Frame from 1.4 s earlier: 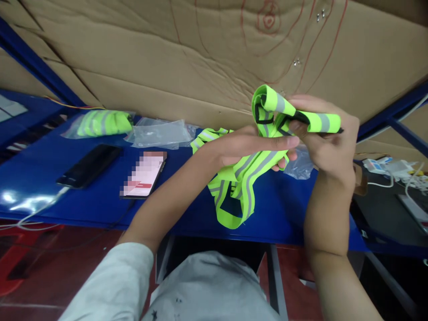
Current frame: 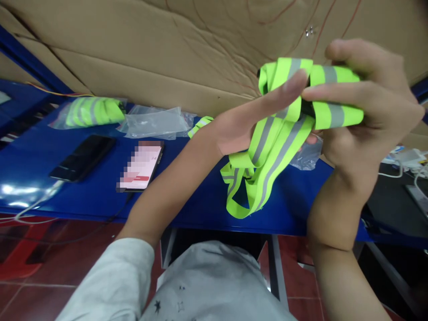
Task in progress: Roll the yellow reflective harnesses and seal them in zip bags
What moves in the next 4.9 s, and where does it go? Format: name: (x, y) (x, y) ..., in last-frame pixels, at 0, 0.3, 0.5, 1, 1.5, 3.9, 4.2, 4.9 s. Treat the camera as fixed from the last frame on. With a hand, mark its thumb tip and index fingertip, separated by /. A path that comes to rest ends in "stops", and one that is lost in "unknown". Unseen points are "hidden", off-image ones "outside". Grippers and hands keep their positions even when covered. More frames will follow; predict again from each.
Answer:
yellow reflective harness: (284, 120) (257, 78) (228, 32) (211, 45) (209, 49) (150, 54) (162, 57) (285, 111)
left hand: (329, 83)/(329, 113) (274, 45)/(289, 47) (242, 20)/outside (199, 8)/outside outside unknown

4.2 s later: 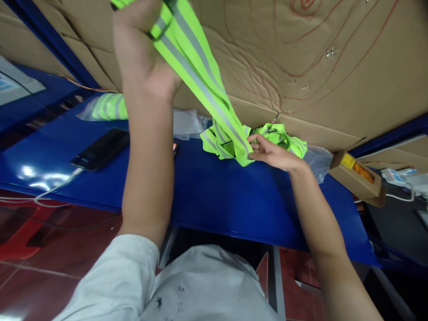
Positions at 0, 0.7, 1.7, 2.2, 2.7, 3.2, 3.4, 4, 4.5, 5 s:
yellow reflective harness: (194, 67) (305, 126) (296, 129) (303, 117) (300, 121) (330, 109) (322, 114) (308, 121) (305, 112) (318, 102)
right hand: (250, 157)/(247, 145) (332, 106)/(325, 110) (303, 149)/(316, 95) (316, 128)/(326, 103) (313, 152)/(331, 88) (330, 120)/(354, 81) (333, 118)/(347, 83) (310, 137)/(315, 99) (306, 116)/(314, 93) (342, 118)/(337, 85)

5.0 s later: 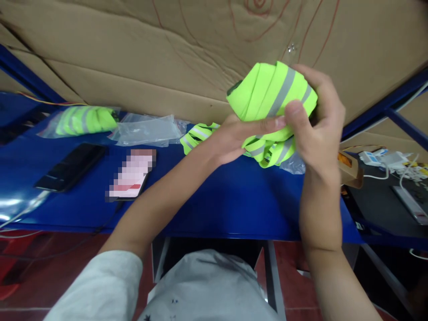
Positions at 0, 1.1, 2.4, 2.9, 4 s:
yellow reflective harness: (271, 96) (241, 83) (263, 104) (245, 144) (269, 120)
clear plastic zip bag: (144, 130) (144, 130) (158, 124) (190, 133) (209, 119)
left hand: (291, 121)/(301, 96) (252, 86)/(267, 72) (193, 116)/(178, 119) (240, 115)/(226, 119) (252, 105)/(241, 113)
right hand: (290, 109)/(287, 77) (291, 91)/(276, 78) (262, 113)/(264, 93) (240, 169)/(229, 138) (259, 121)/(271, 103)

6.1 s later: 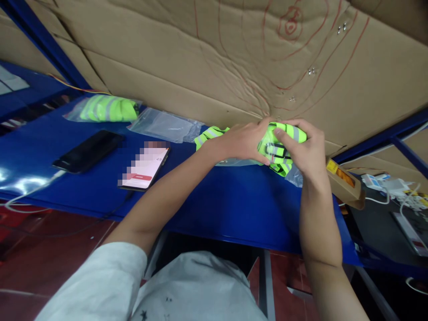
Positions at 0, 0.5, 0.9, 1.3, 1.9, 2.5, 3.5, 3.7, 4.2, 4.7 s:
yellow reflective harness: (280, 143) (273, 153) (282, 141) (263, 146) (267, 185) (245, 195) (255, 195) (256, 196) (253, 187) (224, 179)
clear plastic zip bag: (239, 153) (235, 160) (239, 154) (234, 155) (239, 179) (227, 178) (232, 180) (232, 180) (232, 176) (225, 182)
left hand: (271, 163)/(275, 125) (269, 167)/(274, 147) (269, 156)/(282, 124) (256, 162)/(268, 129) (258, 198)/(284, 174) (236, 209)/(249, 182) (258, 202)/(256, 190) (257, 207)/(255, 190) (260, 203)/(255, 180) (258, 191)/(256, 193)
right hand: (276, 131)/(277, 129) (266, 141)/(264, 145) (279, 137)/(279, 127) (258, 142)/(257, 137) (259, 187)/(258, 182) (240, 205)/(238, 198) (257, 189)/(256, 189) (255, 190)/(258, 191) (251, 190)/(251, 183) (252, 227)/(242, 205)

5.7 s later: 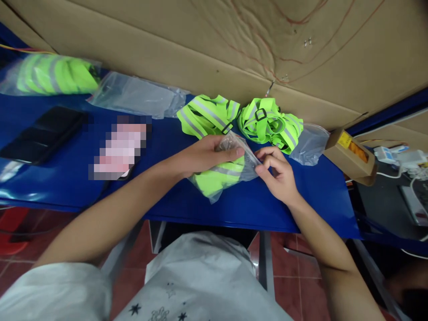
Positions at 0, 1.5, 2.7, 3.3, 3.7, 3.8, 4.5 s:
yellow reflective harness: (219, 175) (222, 178) (225, 198) (224, 201) (222, 196) stops
clear plastic zip bag: (224, 172) (225, 177) (232, 197) (230, 200) (227, 194) stops
left hand: (252, 156)/(247, 155) (245, 140)/(248, 158) (256, 171)/(248, 182) (258, 175)/(248, 185) (253, 168)/(246, 180) (250, 164)/(241, 176) (249, 162)/(244, 168)
right hand: (255, 168)/(265, 177) (250, 169)/(256, 173) (248, 172)/(253, 168) (247, 175)/(250, 170) (259, 163)/(255, 165) (248, 172)/(251, 168) (245, 172)/(249, 174)

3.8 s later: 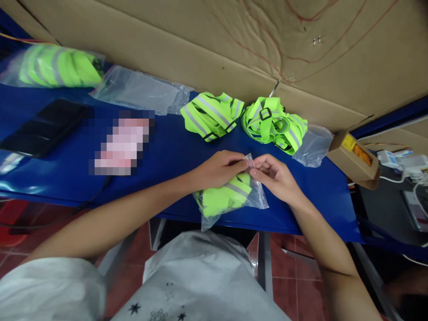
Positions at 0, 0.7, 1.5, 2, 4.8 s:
left hand: (254, 163)/(243, 175) (252, 161)/(247, 167) (256, 165)/(247, 169) (250, 159)/(240, 163) unknown
right hand: (252, 171)/(253, 168) (248, 171)/(252, 173) (248, 171)/(252, 175) (248, 172)/(255, 178) unknown

